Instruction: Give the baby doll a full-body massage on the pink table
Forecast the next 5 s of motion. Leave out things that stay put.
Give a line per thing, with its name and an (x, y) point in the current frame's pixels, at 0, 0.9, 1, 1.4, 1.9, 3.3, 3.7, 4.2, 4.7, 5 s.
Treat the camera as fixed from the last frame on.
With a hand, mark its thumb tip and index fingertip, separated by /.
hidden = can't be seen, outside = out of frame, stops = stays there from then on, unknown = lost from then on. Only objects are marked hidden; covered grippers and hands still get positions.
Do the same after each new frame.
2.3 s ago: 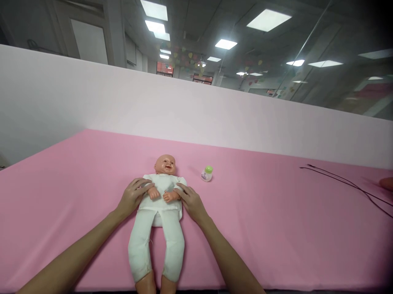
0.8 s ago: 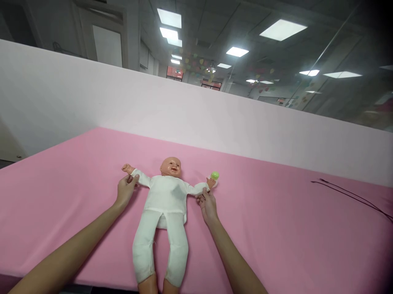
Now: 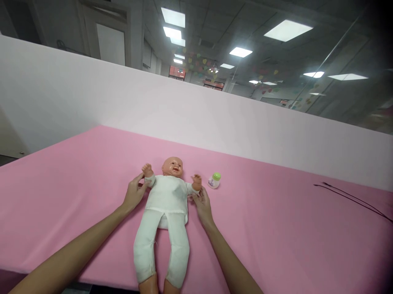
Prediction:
right hand: (193, 192)/(194, 186) (192, 193)/(194, 187) (200, 189)/(200, 188) (190, 197)/(192, 189) (198, 190)/(199, 187) (186, 202)/(189, 194) (191, 195)/(193, 189) (191, 195)/(195, 188) (192, 194)/(196, 189) (197, 190)/(200, 187)

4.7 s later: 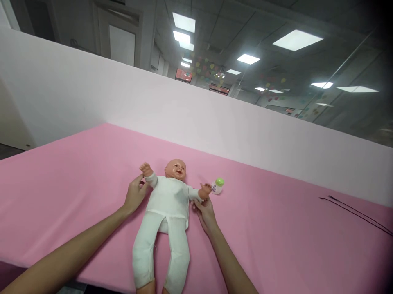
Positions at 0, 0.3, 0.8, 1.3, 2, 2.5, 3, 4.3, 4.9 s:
left hand: (150, 181)/(152, 179) (148, 179)/(149, 177) (154, 188)/(160, 183) (139, 172)/(124, 162) (154, 176)/(156, 167) (207, 170)/(214, 179) unknown
right hand: (194, 199)/(198, 194) (199, 195)/(202, 192) (187, 207)/(191, 201) (216, 192)/(216, 195) (225, 194)/(226, 190) (221, 191)/(220, 179) (197, 191)/(201, 174) (193, 197)/(192, 192) unknown

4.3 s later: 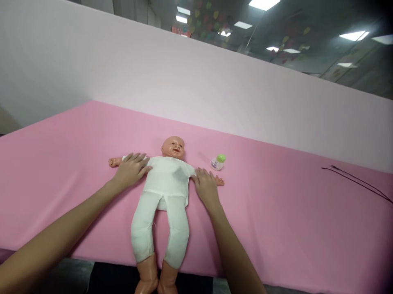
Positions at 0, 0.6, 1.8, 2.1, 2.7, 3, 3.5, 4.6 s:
left hand: (151, 167)/(152, 161) (135, 154)/(127, 150) (147, 157)/(149, 155) (155, 151)/(152, 159) (148, 165)/(151, 164) (155, 155)/(155, 161) (147, 169)/(146, 169) (147, 170)/(145, 168)

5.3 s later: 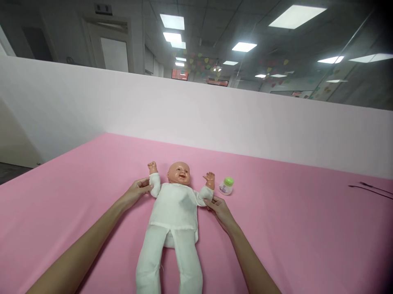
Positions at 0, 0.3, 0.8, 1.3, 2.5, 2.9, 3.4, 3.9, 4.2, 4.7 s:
left hand: (155, 186)/(157, 185) (151, 200)/(149, 199) (157, 180)/(157, 186) (153, 204)/(154, 198) (157, 177)/(157, 169) (218, 173)/(221, 175) (214, 187)/(227, 202) (179, 180)/(195, 180) (176, 208)/(175, 192) (168, 219)/(164, 198)
right hand: (204, 200)/(203, 200) (203, 206)/(201, 201) (203, 195)/(205, 204) (203, 203)/(200, 199) (235, 193)/(232, 189) (227, 189)/(228, 178) (205, 201)/(213, 179) (165, 217)/(178, 186) (170, 216)/(175, 195) (186, 214)/(191, 200)

